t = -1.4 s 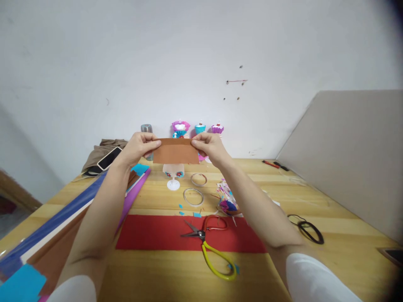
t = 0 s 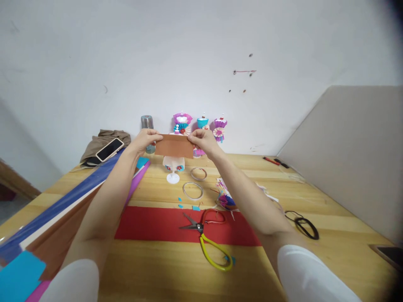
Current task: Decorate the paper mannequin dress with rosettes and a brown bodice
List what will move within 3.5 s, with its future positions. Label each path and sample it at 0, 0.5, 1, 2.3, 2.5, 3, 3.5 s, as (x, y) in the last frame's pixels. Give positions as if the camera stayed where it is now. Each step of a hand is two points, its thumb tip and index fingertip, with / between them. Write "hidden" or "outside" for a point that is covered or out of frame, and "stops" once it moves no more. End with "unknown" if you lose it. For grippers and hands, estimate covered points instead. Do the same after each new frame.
brown paper piece: (174, 145) (175, 144) (175, 145) (188, 187) (186, 187) (196, 187) (188, 186)
right hand: (186, 137)/(191, 141) (187, 137)/(190, 141) (187, 138)/(189, 140) (194, 178)/(197, 182) (196, 176)/(199, 181) (196, 176)/(200, 182) (197, 173)/(199, 178)

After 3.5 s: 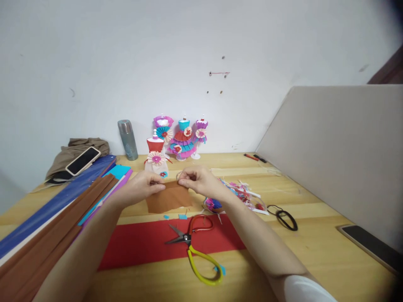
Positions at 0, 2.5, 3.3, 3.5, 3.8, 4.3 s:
brown paper piece: (169, 197) (57, 226) (121, 189) (125, 182) (120, 172) (123, 167)
mannequin with blue bodice and tiered skirt: (184, 139) (131, 184) (127, 188) stops
left hand: (165, 187)/(154, 193) (60, 207)/(67, 214) (115, 177)/(115, 185) (109, 175)/(112, 172) (100, 167)/(97, 170) (105, 162)/(106, 159)
right hand: (178, 182)/(182, 186) (125, 144)/(126, 150) (136, 175)/(139, 174) (148, 168)/(144, 171) (144, 163)/(136, 159) (145, 156)/(141, 158)

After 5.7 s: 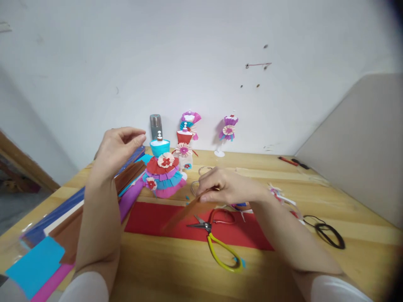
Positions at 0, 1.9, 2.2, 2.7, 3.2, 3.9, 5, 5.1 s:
brown paper piece: (186, 212) (172, 218) (172, 214) (174, 209) (169, 186) (153, 172) (195, 184) (198, 183)
mannequin with blue bodice and tiered skirt: (163, 164) (211, 135) stops
mannequin with red bodice and cream skirt: (184, 150) (184, 150) (184, 150) (184, 150) (183, 150) (176, 158) (186, 155) (186, 155)
left hand: (146, 139)/(147, 139) (164, 205)/(155, 215) (165, 202)/(157, 210) (166, 194)/(159, 204) (164, 172)/(158, 180) (153, 161)/(147, 169) (195, 169)/(189, 174) (195, 170)/(191, 174)
right hand: (197, 198)/(197, 203) (211, 107)/(213, 110) (209, 111)/(211, 112) unknown

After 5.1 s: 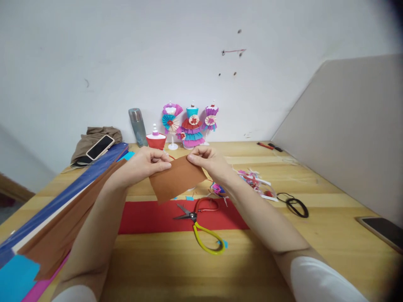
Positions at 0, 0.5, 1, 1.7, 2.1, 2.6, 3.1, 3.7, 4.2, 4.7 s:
brown paper piece: (177, 178) (184, 180) (188, 175) (181, 170) (179, 174) (187, 186) (181, 185) (183, 186) (187, 197) (188, 192)
left hand: (173, 165)/(171, 169) (174, 172)/(169, 174) (174, 167)/(156, 177) (161, 160)/(157, 166) (162, 162)/(156, 170) (176, 173)/(171, 182) (167, 172)/(165, 176) (163, 183)/(163, 181) (191, 180)/(174, 185) (190, 174)/(175, 181)
right hand: (185, 157)/(191, 162) (193, 157)/(197, 160) (198, 155)/(202, 159) (196, 155)/(199, 159) (196, 159)/(192, 157) (185, 173)/(186, 178) (193, 172)/(196, 175) (198, 172)/(202, 176) (196, 177)/(199, 180) (194, 165)/(206, 170)

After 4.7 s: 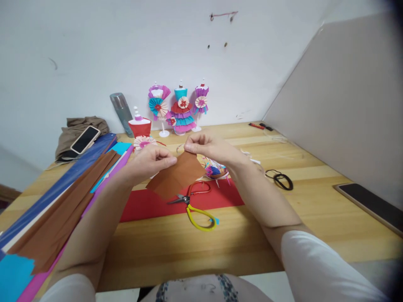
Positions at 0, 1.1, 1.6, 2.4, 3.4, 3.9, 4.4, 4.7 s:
brown paper piece: (176, 177) (159, 163) (146, 133) (144, 130) (141, 128) (146, 128) (149, 129) (150, 125)
left hand: (178, 159)/(162, 168) (141, 164)/(135, 165) (116, 130)/(112, 131) (112, 127)/(112, 129) (119, 131)/(117, 113) (124, 127)/(129, 118) (132, 129)/(132, 119) (126, 130)/(124, 112)
right hand: (180, 149)/(194, 154) (181, 153)/(182, 151) (165, 123)/(174, 126) (165, 124)/(168, 125) (160, 123)/(166, 126) (166, 123)/(172, 123) (165, 126)/(175, 127) (169, 121)/(177, 121)

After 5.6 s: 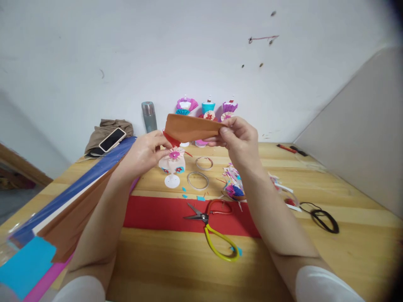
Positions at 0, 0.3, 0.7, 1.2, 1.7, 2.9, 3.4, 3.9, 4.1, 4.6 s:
brown paper piece: (191, 128) (188, 135) (183, 131) (177, 131) (175, 131) (170, 134) stops
left hand: (168, 149)/(171, 152) (168, 149)/(172, 152) (167, 153)/(173, 153) (167, 155)/(173, 153) (168, 154)/(174, 153) (168, 155)/(173, 155) (168, 155)/(173, 156) (168, 156)/(174, 155) (167, 155)/(173, 156) (152, 143)/(152, 149)
right hand: (216, 125)/(220, 128) (212, 128)/(216, 131) (208, 130)/(213, 132) (199, 133)/(205, 134) (196, 132)/(203, 133) (185, 134)/(190, 134) (185, 129)/(186, 132) (185, 131)/(187, 134) (189, 130)/(192, 130) (188, 133)/(192, 134)

